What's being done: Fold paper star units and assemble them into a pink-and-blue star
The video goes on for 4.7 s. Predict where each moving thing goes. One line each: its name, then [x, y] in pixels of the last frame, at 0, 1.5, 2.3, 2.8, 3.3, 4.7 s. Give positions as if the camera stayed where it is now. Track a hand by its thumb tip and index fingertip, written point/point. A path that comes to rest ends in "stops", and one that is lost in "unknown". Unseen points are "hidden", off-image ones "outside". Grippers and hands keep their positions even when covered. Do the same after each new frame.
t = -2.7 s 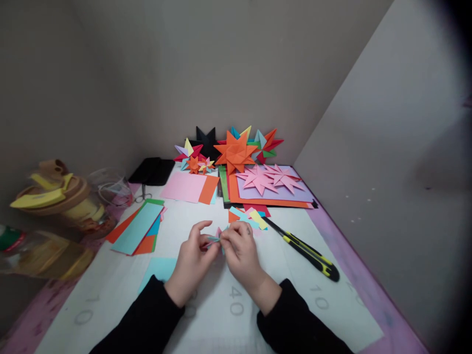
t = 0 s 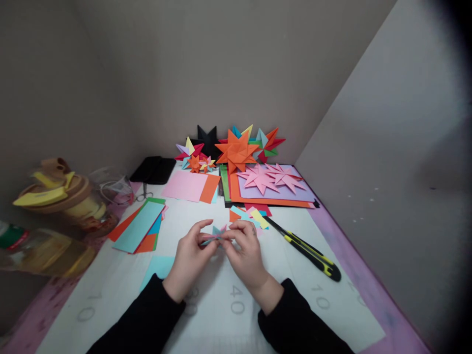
right hand: [226, 237]/[222, 239] [229, 237]/[228, 237] [228, 243]/[219, 249] [230, 238]/[223, 241] stops

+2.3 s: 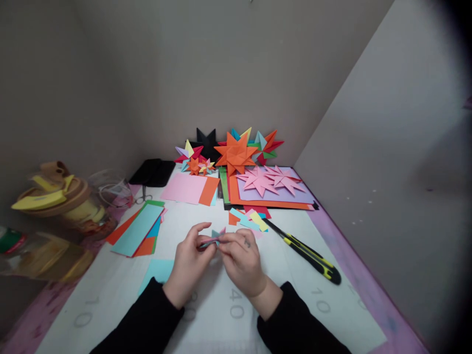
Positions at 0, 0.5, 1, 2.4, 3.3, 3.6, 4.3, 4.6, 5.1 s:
left hand: [212, 244]/[210, 225] [213, 244]/[212, 226] [216, 243]/[211, 226] [211, 246]/[212, 227] [216, 243]/[209, 225] [216, 243]/[209, 225] [218, 242]/[211, 225] [213, 247]/[209, 229] [223, 244]/[214, 227]
right hand: [227, 246]/[218, 252] [229, 241]/[222, 244] [226, 238]/[224, 243] [227, 237]/[224, 244] [224, 242]/[220, 243] [225, 242]/[220, 245] [227, 238]/[223, 242] [228, 243]/[224, 245] [224, 238]/[230, 225]

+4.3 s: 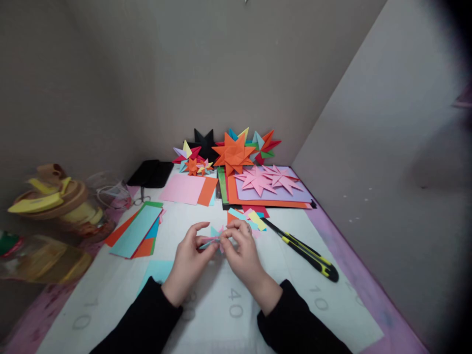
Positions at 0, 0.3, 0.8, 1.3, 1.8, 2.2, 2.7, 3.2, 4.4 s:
right hand: [225, 238]/[222, 241] [227, 243]/[222, 245] [223, 238]/[228, 225] [220, 240]/[227, 227] [225, 235]/[232, 223] [224, 238]/[228, 226] [230, 229]/[233, 226] [222, 240]/[221, 242] [226, 237]/[225, 239]

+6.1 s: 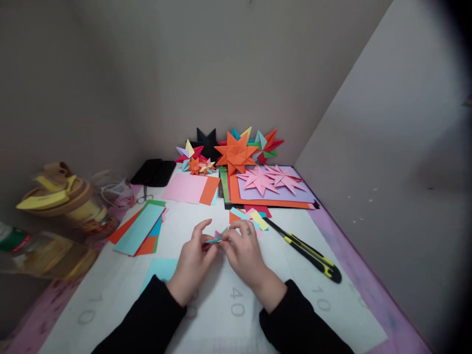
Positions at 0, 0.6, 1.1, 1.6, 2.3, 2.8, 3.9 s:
left hand: [215, 243]/[211, 222] [215, 244]/[213, 223] [217, 244]/[213, 223] [219, 237]/[213, 228] stops
right hand: [225, 239]/[223, 241] [227, 240]/[220, 242] [228, 240]/[222, 242] [224, 235]/[225, 223] [225, 233]/[231, 224] [227, 238]/[227, 233] [228, 236]/[223, 240]

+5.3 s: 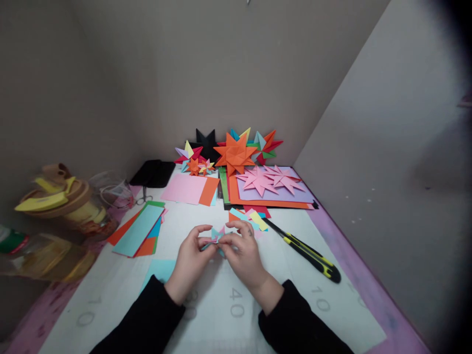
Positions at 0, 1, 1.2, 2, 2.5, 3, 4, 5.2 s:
left hand: [217, 245]/[211, 229] [216, 245]/[214, 230] [216, 246]/[214, 229] [223, 242]/[218, 242] [214, 234]/[207, 246] [221, 240]/[219, 248] [216, 244]/[221, 243] [215, 245]/[219, 241]
right hand: [225, 240]/[220, 243] [227, 242]/[219, 244] [226, 243]/[217, 244] [225, 237]/[229, 224] [222, 239]/[228, 226] [226, 239]/[228, 230] [224, 244]/[221, 241] [226, 237]/[224, 241]

